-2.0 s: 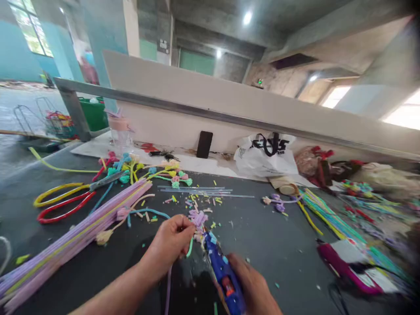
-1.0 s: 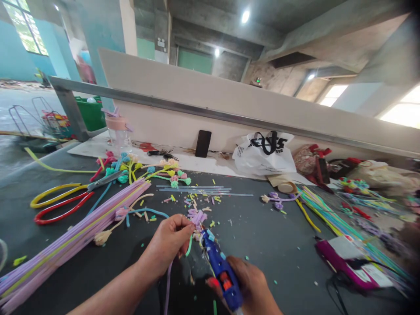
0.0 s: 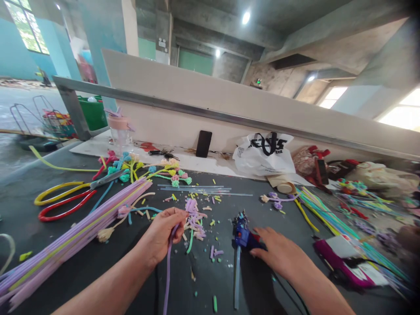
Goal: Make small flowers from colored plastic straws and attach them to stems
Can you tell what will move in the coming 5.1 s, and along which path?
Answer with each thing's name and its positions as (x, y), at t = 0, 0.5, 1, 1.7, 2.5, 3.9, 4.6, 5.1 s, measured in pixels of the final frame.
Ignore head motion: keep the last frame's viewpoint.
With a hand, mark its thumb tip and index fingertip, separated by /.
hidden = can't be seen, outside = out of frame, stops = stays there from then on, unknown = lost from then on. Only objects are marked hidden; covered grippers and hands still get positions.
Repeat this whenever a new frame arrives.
blue hot glue gun: (244, 236) (252, 242) stops
purple straw stem with flower head: (171, 245) (173, 248) (174, 253) (169, 264) (168, 265) (173, 256) (170, 254) (163, 256)
short purple straw piece: (212, 251) (209, 253) (215, 229) (200, 229) (201, 229) hidden hidden hidden
left hand: (189, 213)/(183, 223) (194, 217)/(186, 227) (200, 225)/(191, 235) (202, 230)/(193, 236) (203, 231)/(194, 237) (197, 222)/(195, 231) (192, 219)/(186, 224) (186, 222)/(183, 222)
right hand: (256, 245)/(253, 234) (219, 248)/(212, 251) (230, 228)/(220, 231) (213, 221)/(209, 229) (216, 224)/(211, 232) (240, 240)/(222, 225) (246, 247)/(232, 241) (240, 252)/(227, 243)

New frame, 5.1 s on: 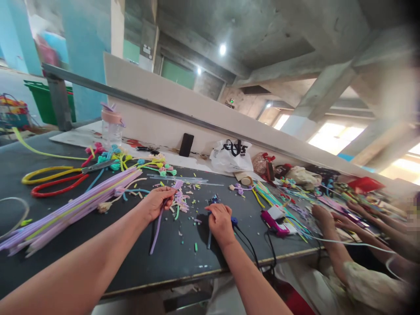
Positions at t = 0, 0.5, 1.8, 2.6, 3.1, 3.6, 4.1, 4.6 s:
purple straw stem with flower head: (161, 215) (162, 214) (168, 213) (170, 205) (171, 212) (171, 206) (174, 204) (166, 209)
left hand: (178, 191)/(175, 193) (179, 191)/(175, 194) (184, 191)/(179, 196) (182, 184)/(177, 190) (184, 187)/(182, 193) (182, 184)/(178, 185) (179, 182)/(175, 187) (181, 186)/(175, 190)
right hand: (215, 214)/(206, 210) (209, 213)/(202, 211) (206, 218)/(200, 218) (189, 201)/(187, 203) (190, 198)/(187, 200) (172, 193)/(174, 197) (173, 193)/(169, 198) (196, 207)/(191, 206)

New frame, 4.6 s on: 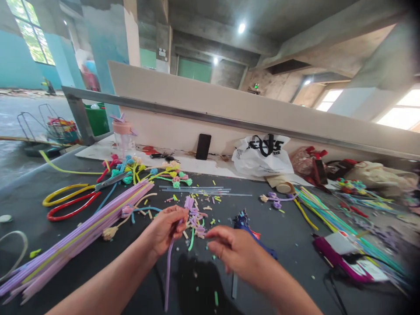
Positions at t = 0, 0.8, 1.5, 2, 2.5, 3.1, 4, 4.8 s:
blue hot glue gun: (245, 227) (245, 227) (242, 248) (229, 251) (227, 251) (227, 253) (247, 232) (249, 233)
left hand: (190, 211)/(183, 217) (193, 218)/(186, 224) (197, 222)/(189, 227) (198, 223)/(190, 229) (198, 223)/(191, 228) (198, 223)/(190, 228) (193, 220)/(185, 225) (195, 221)/(187, 225)
right hand: (211, 245)/(204, 241) (258, 238)/(253, 221) (235, 253)/(236, 249) (227, 259)/(226, 260) (226, 259)/(225, 260) (228, 261)/(225, 263) (259, 243)/(253, 228) (211, 229)/(203, 231)

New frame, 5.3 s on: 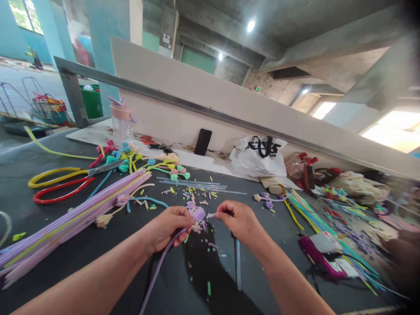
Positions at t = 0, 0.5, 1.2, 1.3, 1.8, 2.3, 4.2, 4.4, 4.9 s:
purple straw stem with flower head: (167, 249) (168, 251) (168, 252) (168, 252) (167, 253) (167, 252) (195, 217) (197, 220) (181, 226)
short purple straw piece: (211, 215) (201, 217) (201, 218) (201, 218) (200, 218) (201, 218) hidden hidden hidden
left hand: (196, 221)/(190, 224) (198, 226)/(192, 227) (200, 226)/(192, 227) (200, 226)/(192, 227) (200, 226)/(193, 228) (199, 227)/(193, 227) (201, 206)/(194, 214) (202, 208)/(197, 216) (192, 206)/(187, 206)
right hand: (216, 213)/(217, 218) (210, 213)/(206, 218) (212, 213)/(207, 219) (213, 213)/(207, 219) (212, 214)/(207, 219) (207, 214)/(207, 215) (195, 225)/(192, 238) (193, 220)/(190, 233) (216, 213)/(211, 213)

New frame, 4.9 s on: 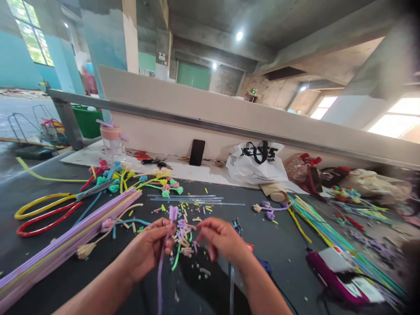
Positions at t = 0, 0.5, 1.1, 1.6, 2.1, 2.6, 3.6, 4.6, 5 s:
blue hot glue gun: (249, 250) (249, 250) (235, 243) (274, 252) (242, 264) (226, 270) (226, 265) (229, 238) (233, 243)
purple straw stem with flower head: (162, 254) (150, 276) (150, 277) (149, 275) (150, 276) (151, 277) (150, 277) (148, 275) (146, 277)
left hand: (175, 228)/(170, 229) (177, 239)/(172, 240) (177, 244)/(174, 243) (177, 242)/(173, 243) (179, 243)/(173, 244) (180, 247)/(175, 247) (179, 248)/(175, 248) (176, 239)/(172, 241) (176, 241)/(172, 242)
right hand: (202, 235)/(198, 235) (198, 247)/(196, 249) (247, 258)/(238, 225) (272, 254)/(258, 229) (227, 271)/(219, 262) (205, 276)/(212, 282) (206, 272)/(212, 270) (233, 244)/(229, 234) (210, 269)/(206, 274)

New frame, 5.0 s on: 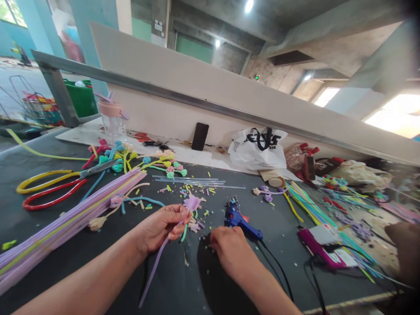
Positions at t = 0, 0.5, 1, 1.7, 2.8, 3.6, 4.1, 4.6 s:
purple straw stem with flower head: (163, 245) (164, 247) (163, 249) (162, 251) (160, 253) stops
short purple straw piece: (212, 236) (213, 226) (197, 210) (197, 213) hidden hidden hidden hidden
left hand: (188, 216)/(185, 217) (192, 220)/(188, 221) (192, 225)/(188, 225) (193, 227)/(188, 225) (190, 229)/(187, 226) (193, 230)/(190, 230) stops
right hand: (217, 240)/(213, 245) (217, 221)/(216, 225) (210, 212)/(200, 218) (210, 211)/(199, 209) (206, 225)/(197, 205) (199, 226)/(193, 212) (202, 226)/(196, 211) (199, 222)/(199, 220)

